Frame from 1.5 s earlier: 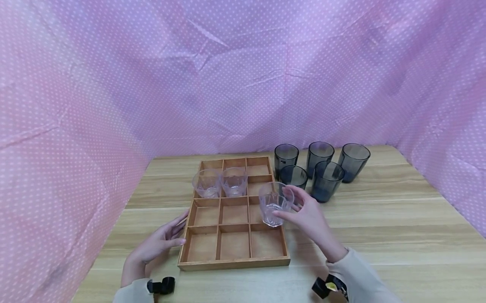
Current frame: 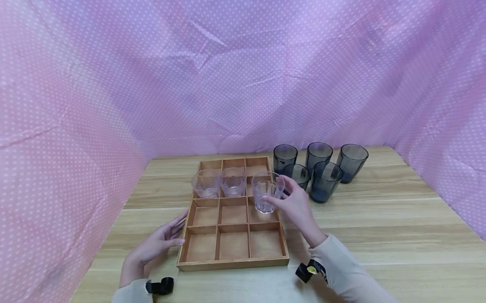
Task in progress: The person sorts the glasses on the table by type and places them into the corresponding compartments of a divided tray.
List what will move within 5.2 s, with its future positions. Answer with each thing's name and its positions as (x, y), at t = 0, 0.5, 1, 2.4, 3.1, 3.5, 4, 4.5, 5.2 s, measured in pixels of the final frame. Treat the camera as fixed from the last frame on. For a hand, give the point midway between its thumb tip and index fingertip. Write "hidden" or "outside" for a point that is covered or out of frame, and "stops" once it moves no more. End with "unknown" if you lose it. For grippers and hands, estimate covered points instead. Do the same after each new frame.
clear faceted glass: (267, 192) (262, 183) (261, 179) (256, 176) (257, 179) stops
right hand: (269, 187) (264, 180) (262, 175) (256, 171) (260, 178) (263, 176) (266, 179) (276, 185) (300, 183)

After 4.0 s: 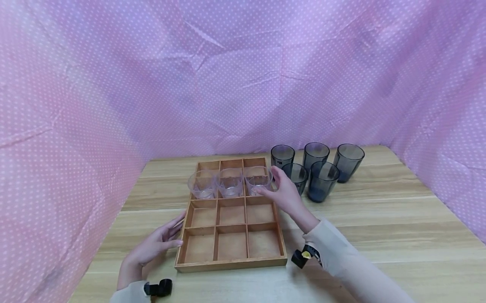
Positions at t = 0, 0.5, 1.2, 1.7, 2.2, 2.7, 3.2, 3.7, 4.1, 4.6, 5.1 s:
right hand: (264, 178) (273, 184) (298, 182) (300, 180) (300, 183) (303, 185) (296, 179) (292, 176) (291, 176) (294, 179) (294, 179)

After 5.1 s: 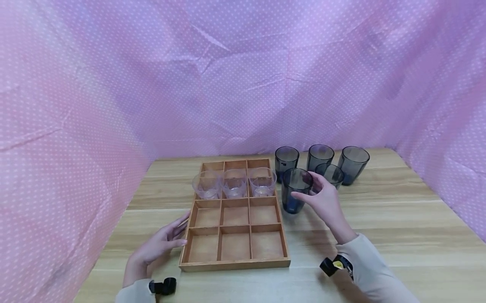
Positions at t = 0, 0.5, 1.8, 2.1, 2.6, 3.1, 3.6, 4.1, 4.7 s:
dark smoky glass: (295, 190) (287, 188) (236, 194) (224, 195) (212, 197) (206, 196) (204, 204) stops
right hand: (300, 183) (291, 181) (236, 186) (223, 187) (209, 189) (201, 189) (201, 200) (201, 203) (204, 201)

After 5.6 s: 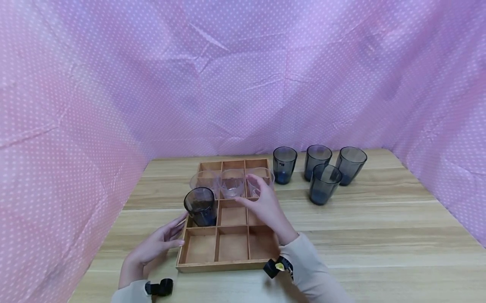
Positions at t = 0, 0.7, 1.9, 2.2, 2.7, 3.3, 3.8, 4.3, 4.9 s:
dark smoky glass: (324, 184) (324, 184) (324, 184) (324, 184) (324, 183) (324, 184) (323, 184) (321, 184) (311, 183)
right hand: (240, 187) (265, 182) (326, 165) (333, 165) (330, 171) (330, 177) (329, 176) (327, 174) (317, 173)

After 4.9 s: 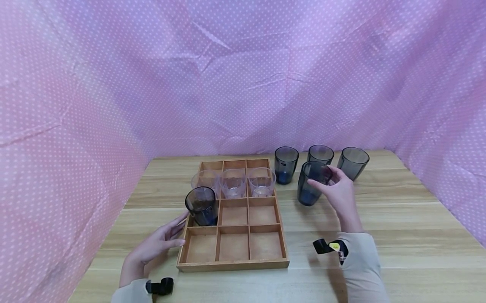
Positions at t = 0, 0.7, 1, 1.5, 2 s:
dark smoky glass: (313, 183) (299, 184) (293, 186) (288, 185) (266, 188)
right hand: (319, 173) (302, 175) (296, 176) (289, 177) (266, 179)

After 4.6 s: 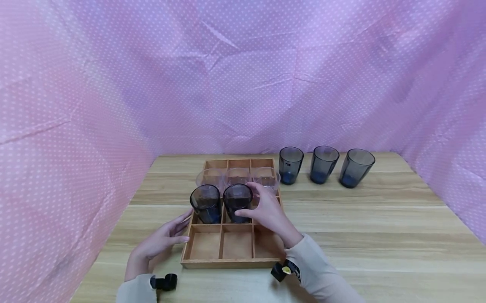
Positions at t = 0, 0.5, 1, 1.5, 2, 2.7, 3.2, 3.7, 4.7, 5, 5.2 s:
dark smoky glass: (290, 166) (290, 166) (290, 166) (290, 166) (290, 164) (290, 166) (292, 167) (300, 173) (279, 187) (273, 191) (273, 194)
right hand: (240, 199) (261, 191) (283, 188) (295, 171) (294, 158) (293, 158) (296, 160) (305, 166) (283, 180) (277, 185) (275, 188)

